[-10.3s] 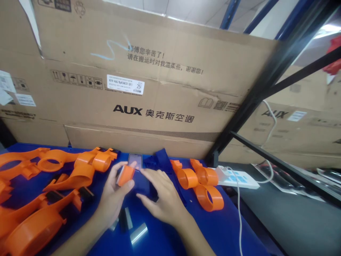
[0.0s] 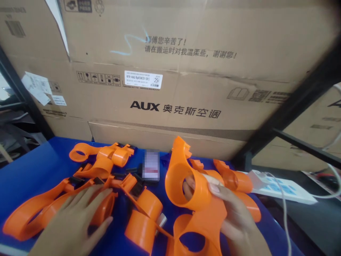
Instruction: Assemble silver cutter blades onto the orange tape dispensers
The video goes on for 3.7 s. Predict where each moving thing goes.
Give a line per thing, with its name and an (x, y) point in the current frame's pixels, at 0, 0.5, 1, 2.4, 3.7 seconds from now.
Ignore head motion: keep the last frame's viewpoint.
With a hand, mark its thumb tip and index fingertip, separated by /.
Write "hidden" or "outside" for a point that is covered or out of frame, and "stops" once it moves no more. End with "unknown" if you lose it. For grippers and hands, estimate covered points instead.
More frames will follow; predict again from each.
orange tape dispenser: (200, 229) (195, 228) (189, 227) (195, 218) (196, 222)
orange tape dispenser: (184, 178) (178, 177) (171, 179) (83, 196) (79, 191)
orange tape dispenser: (144, 199) (144, 199) (144, 199) (144, 199) (106, 187)
orange tape dispenser with black guard: (32, 212) (27, 190) (26, 171) (37, 169) (37, 169)
orange tape dispenser with black guard: (56, 210) (47, 192) (41, 178) stops
orange tape dispenser with black guard: (104, 203) (64, 201) (48, 190) stops
left hand: (104, 212)/(109, 187) (69, 204)/(74, 192) (47, 191)/(59, 175) (83, 207)/(87, 178) (107, 212)/(109, 197)
right hand: (206, 180)/(192, 178) (202, 180)/(191, 176) (196, 184)/(186, 181) (206, 175)/(195, 186) (203, 165)/(196, 176)

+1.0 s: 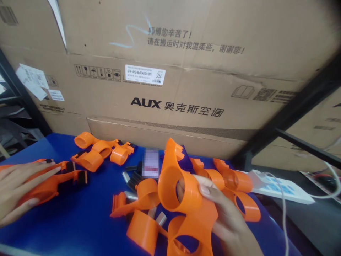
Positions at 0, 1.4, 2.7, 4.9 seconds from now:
orange tape dispenser: (193, 229) (199, 220) (199, 224) (162, 227)
orange tape dispenser: (177, 181) (82, 195) (76, 190) (76, 190)
orange tape dispenser: (137, 199) (137, 199) (105, 187) (105, 181)
orange tape dispenser with black guard: (21, 169) (33, 167) stops
left hand: (45, 190)/(57, 173) (82, 205)/(86, 176) (107, 211)/(108, 195) (163, 208)/(163, 197)
right hand: (200, 185)/(189, 181) (211, 176)/(199, 186) (207, 165)/(200, 176) (165, 173)/(156, 180)

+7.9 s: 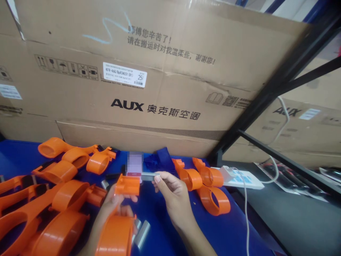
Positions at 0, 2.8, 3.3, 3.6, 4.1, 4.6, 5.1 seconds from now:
orange tape dispenser: (118, 220) hidden (110, 220) (117, 222) (129, 226) (125, 230) (122, 231)
silver cutter blade: (148, 176) hidden (120, 173) (125, 177) (134, 184) (126, 190) (127, 189)
black plastic blade guard: hidden hidden (142, 193) (142, 189) (137, 190) (129, 196) (128, 195)
right hand: (156, 175)/(153, 180) (147, 185)/(139, 182) (143, 195)/(139, 192) (146, 190)/(144, 187) (147, 198)/(140, 184) (143, 210)/(136, 188) (163, 176)/(160, 173)

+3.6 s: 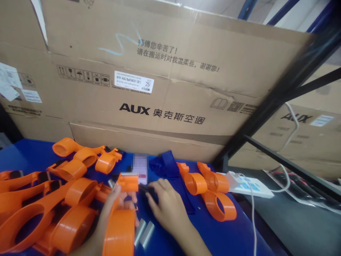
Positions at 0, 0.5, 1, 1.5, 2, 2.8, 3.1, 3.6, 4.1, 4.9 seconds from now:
orange tape dispenser: (124, 219) (136, 223) (131, 227) (128, 228) (128, 228) (128, 227) (129, 226) (132, 227) stops
silver cutter blade: (131, 177) (140, 184) (132, 190) (133, 188) (134, 188) (133, 187) (130, 186) (131, 186) (130, 186) hidden
black plastic blade guard: (148, 190) (143, 190) (135, 195) (133, 194) (134, 194) (133, 193) (132, 191) (131, 192) (131, 192) (128, 190)
small blue plastic side cover: hidden hidden hidden hidden hidden (169, 176) (159, 180) (148, 193) (143, 192) (138, 189)
right hand: (151, 191)/(149, 188) (152, 198)/(146, 184) (149, 208)/(143, 187) (167, 179)/(165, 176) (164, 180)/(162, 179) (168, 174)/(164, 170) (165, 179)/(162, 182) (153, 193)/(153, 197) (148, 195)/(146, 197) (149, 198)/(140, 188)

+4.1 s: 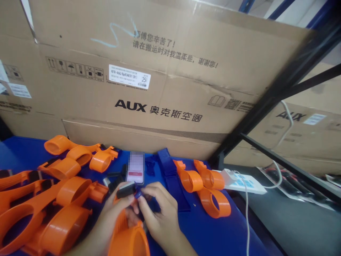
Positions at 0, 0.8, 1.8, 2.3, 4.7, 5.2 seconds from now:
orange tape dispenser: (128, 229) (127, 229) (126, 234) (130, 235) (101, 225) (141, 234)
black plastic blade guard: (126, 191) (122, 189) (135, 195) hidden hidden hidden
small blue plastic side cover: (138, 191) (133, 188) (143, 203) (136, 202) hidden (127, 208)
black plastic blade guard: hidden hidden hidden hidden (127, 232) (149, 194)
left hand: (136, 191)/(135, 188) (134, 190)/(131, 198) (141, 222)/(140, 179) (140, 207)/(143, 183) (101, 183)/(128, 183) (134, 204)/(144, 202)
right hand: (143, 194)/(141, 196) (144, 197)/(134, 187) (146, 200)/(144, 182) (139, 200)/(145, 187) outside (146, 194)/(145, 191)

